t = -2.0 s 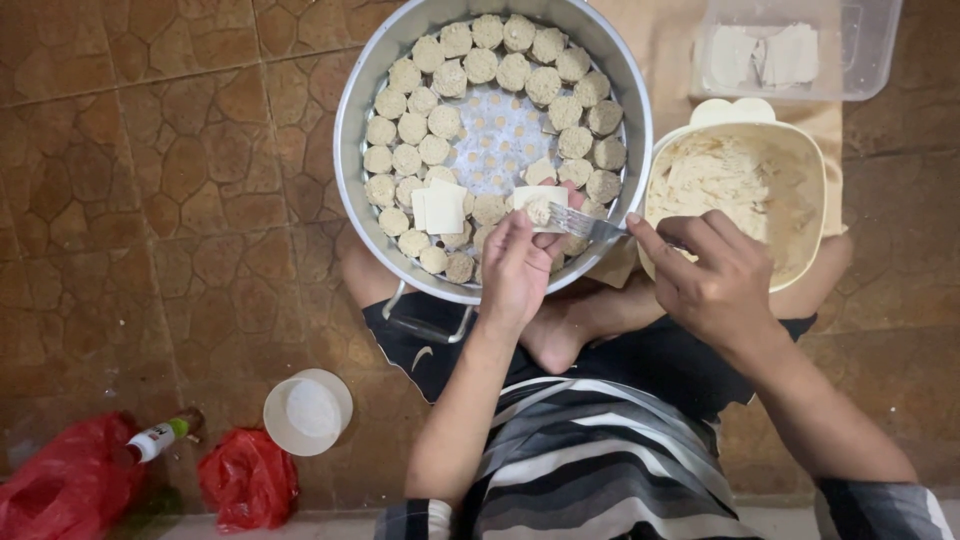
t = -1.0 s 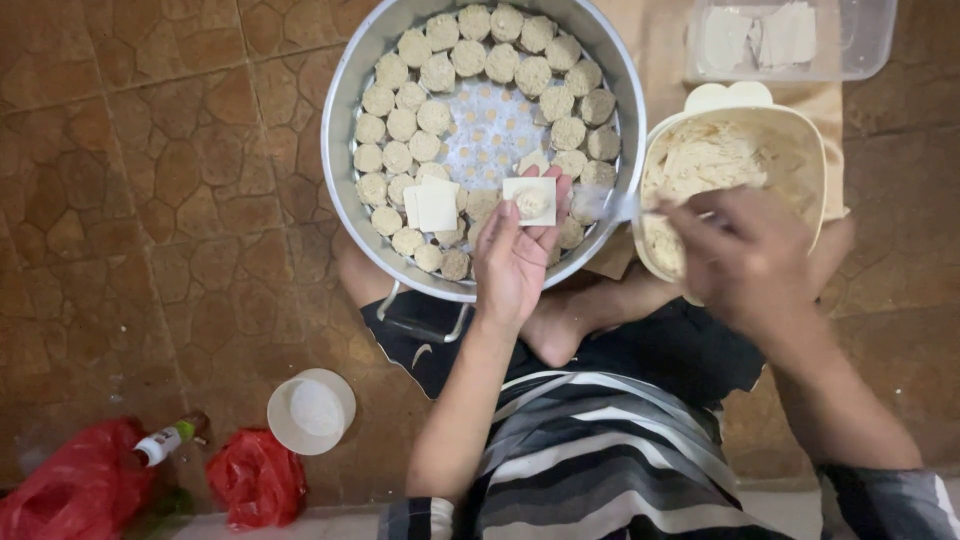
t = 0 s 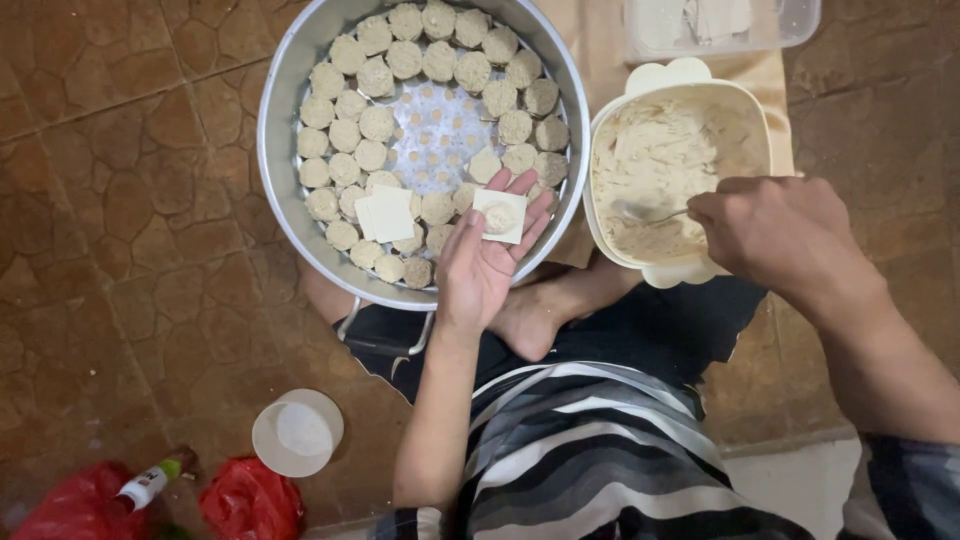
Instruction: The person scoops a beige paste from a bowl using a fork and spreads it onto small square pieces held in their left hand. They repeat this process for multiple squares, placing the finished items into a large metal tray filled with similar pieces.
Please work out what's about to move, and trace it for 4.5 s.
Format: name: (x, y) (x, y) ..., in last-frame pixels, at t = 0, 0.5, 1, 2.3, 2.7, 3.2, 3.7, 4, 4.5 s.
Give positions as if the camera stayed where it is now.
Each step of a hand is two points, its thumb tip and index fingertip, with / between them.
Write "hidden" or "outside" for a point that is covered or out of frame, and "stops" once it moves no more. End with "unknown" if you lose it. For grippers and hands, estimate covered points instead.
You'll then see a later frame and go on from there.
metal fork: (675, 213) (682, 241) (672, 241) (682, 219) (669, 217) (647, 229) (646, 234) stops
small white square piece topped with beige paste: (498, 216) (490, 214) (492, 214) (573, 286) (589, 287) stops
left hand: (482, 215)/(508, 175) (471, 210)/(500, 173) (473, 210)/(501, 172) (561, 276)/(593, 263) (579, 277)/(614, 275) stops
right hand: (718, 211)/(719, 231) (724, 234)/(743, 246) (707, 239)/(714, 248) (696, 208)/(724, 237) (681, 205)/(724, 228) (651, 222)/(692, 228) (654, 223)/(685, 233) (659, 227)/(679, 237) (660, 231)/(677, 238)

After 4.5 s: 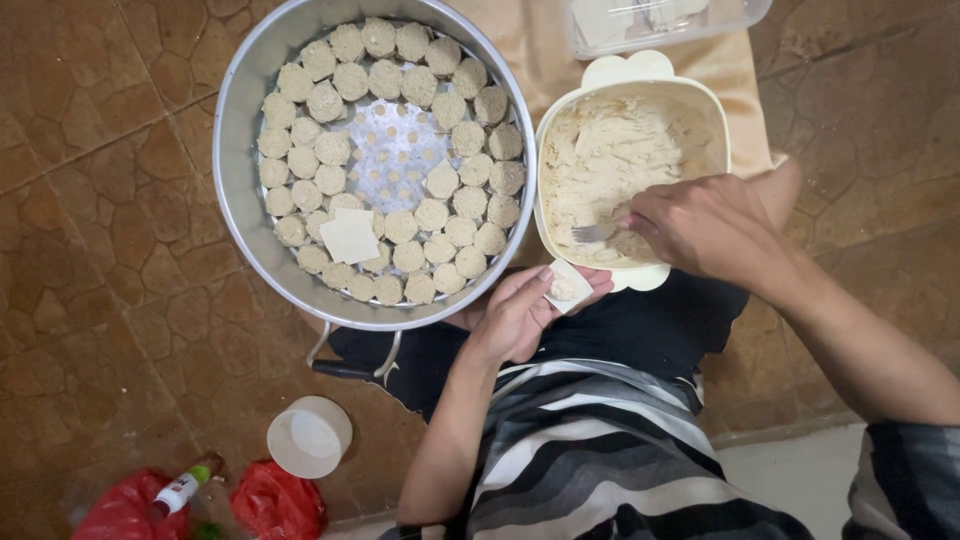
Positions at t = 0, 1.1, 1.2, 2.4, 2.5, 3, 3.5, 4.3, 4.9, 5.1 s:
metal fork: (621, 228) (630, 212) (616, 229) (580, 278) (577, 282) (580, 277) (580, 315) (569, 316) (583, 321) (592, 325)
small white square piece topped with beige paste: (566, 287) (563, 277) (557, 275) (502, 309) (499, 314) (495, 313) (486, 306) (490, 317) stops
left hand: (550, 272)/(587, 268) (546, 267)/(587, 257) (538, 263)/(578, 248) (478, 313)/(514, 261) (472, 320)/(514, 266) (465, 319)/(509, 261) (458, 321)/(487, 255) (463, 336)/(482, 262) (457, 329)/(481, 260) (455, 336)/(483, 264)
right hand: (633, 221)/(652, 228) (654, 209)/(645, 218) (655, 228)/(633, 233) (632, 257)/(576, 262) (631, 256)/(576, 261) (619, 266)/(573, 267) (662, 291)/(586, 294) (643, 292)/(571, 300) (662, 298)/(593, 302) (665, 305)/(605, 304)

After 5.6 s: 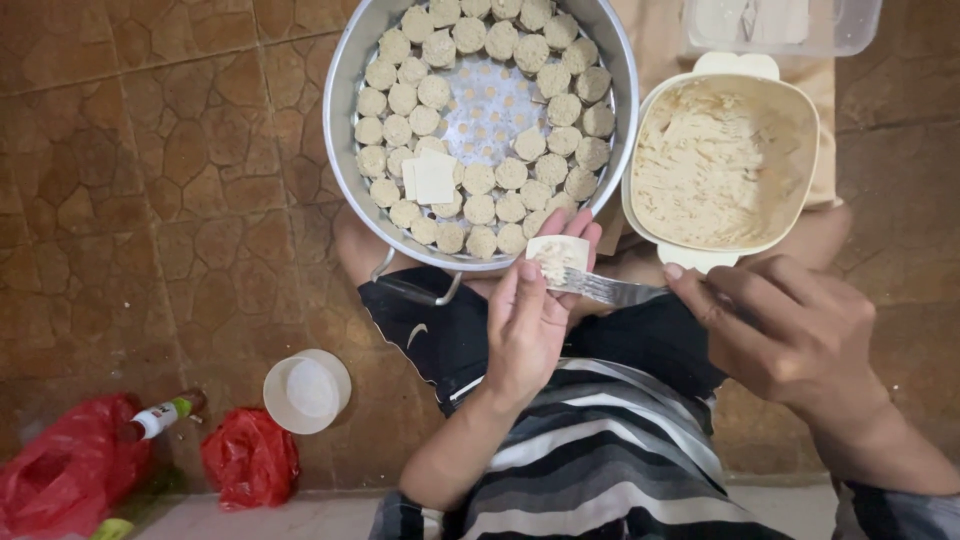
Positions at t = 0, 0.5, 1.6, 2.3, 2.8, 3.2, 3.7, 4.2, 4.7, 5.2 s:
metal fork: (648, 294) (667, 274) (666, 275) (674, 271) (664, 292) (667, 280) (669, 286) (666, 284) (661, 281) (673, 277)
left hand: (530, 264)/(560, 214) (533, 269)/(565, 219) (539, 268)/(563, 216) (537, 271)/(571, 221) (533, 272)/(558, 218) (542, 279)/(578, 224) (536, 265)/(578, 221) (525, 268)/(564, 223) (530, 266)/(568, 218) (550, 287)/(587, 228)
right hand: (736, 281)/(670, 271) (755, 259)/(685, 254) (748, 262)/(684, 257) (744, 256)/(698, 252) (745, 276)/(685, 267) (759, 266)/(690, 260) (749, 275)/(689, 265) (753, 270)/(691, 266) (743, 265)/(680, 261) (764, 259)/(697, 256)

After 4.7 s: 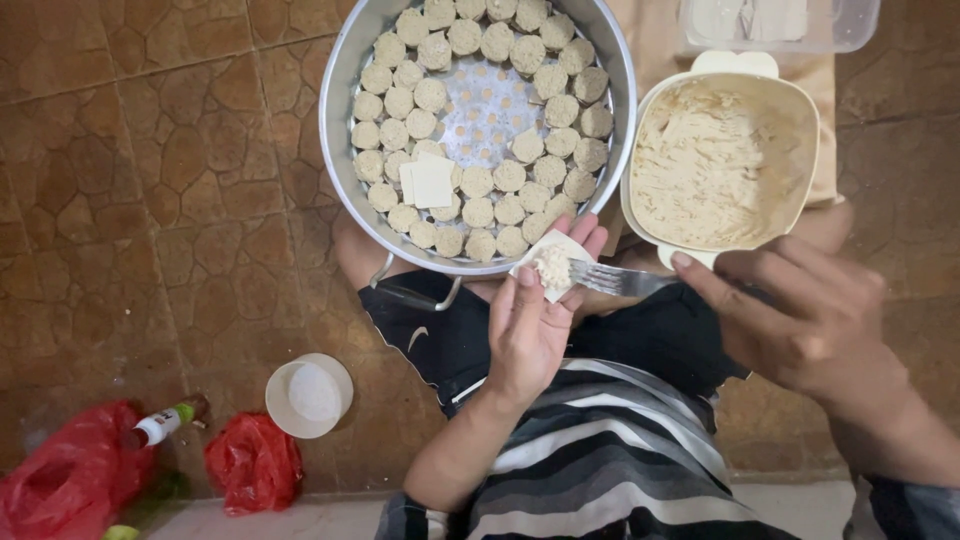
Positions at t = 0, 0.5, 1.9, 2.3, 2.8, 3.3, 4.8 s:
metal fork: (660, 282) (672, 277) (665, 279) (669, 286) (670, 284) (683, 273) (632, 301)
left hand: (528, 269)/(565, 219) (548, 290)/(585, 229) (534, 265)/(577, 226) (533, 266)/(566, 222) (529, 271)/(562, 224) (539, 271)/(578, 229) (529, 269)/(555, 219)
right hand: (743, 265)/(679, 261) (764, 258)/(696, 257) (745, 269)/(682, 261) (756, 280)/(687, 267) (744, 277)/(686, 265) (761, 267)/(705, 256) (721, 290)/(656, 278)

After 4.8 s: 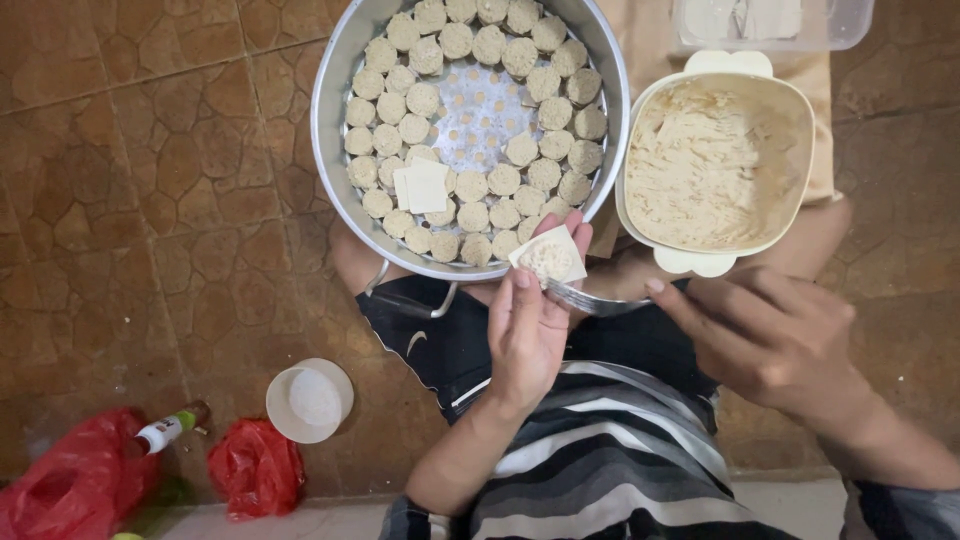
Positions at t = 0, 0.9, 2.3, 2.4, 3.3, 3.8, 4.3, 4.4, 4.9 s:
metal fork: (630, 305) (666, 280) (640, 283) (645, 287) (640, 301) (653, 279) (659, 286) stops
small white square piece topped with beige paste: (549, 260) (557, 260) (568, 267) (567, 265) (553, 259) stops
right hand: (719, 292)/(654, 282) (736, 268)/(682, 262) (730, 273)/(658, 258) (743, 277)/(671, 268) (716, 296)/(664, 275) (741, 273)/(669, 259) (753, 279)/(676, 267) (740, 281)/(680, 270) (740, 277)/(674, 267)

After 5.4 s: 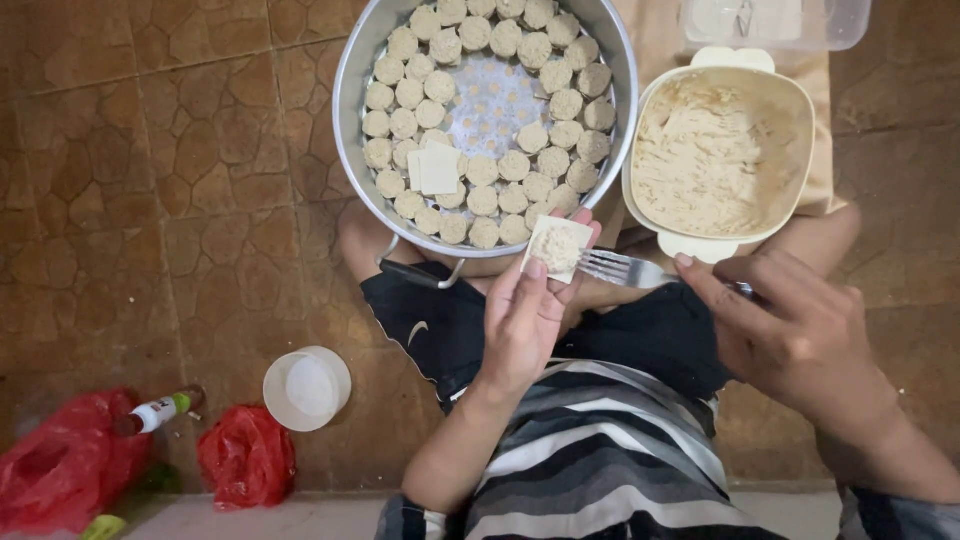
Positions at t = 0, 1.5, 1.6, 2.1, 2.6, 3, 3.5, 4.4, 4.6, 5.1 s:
metal fork: (666, 278) (649, 273) (645, 268) (643, 269) (656, 286) (655, 271) (654, 263) (661, 273) (660, 275) (665, 262)
left hand: (535, 265)/(563, 215) (529, 269)/(556, 225) (529, 270)/(554, 224) (524, 267)/(550, 220) (519, 268)/(541, 219) (541, 281)/(561, 225) (529, 266)/(564, 228) (532, 277)/(557, 229) (522, 261)/(563, 229) (518, 251)/(545, 206)
right hand: (738, 284)/(680, 268) (710, 266)/(663, 258) (705, 265)/(656, 255) (716, 263)/(655, 252) (734, 274)/(671, 267) (709, 259)/(670, 253) (728, 262)/(673, 247) (725, 269)/(675, 254) (726, 266)/(673, 254) (733, 249)/(687, 246)

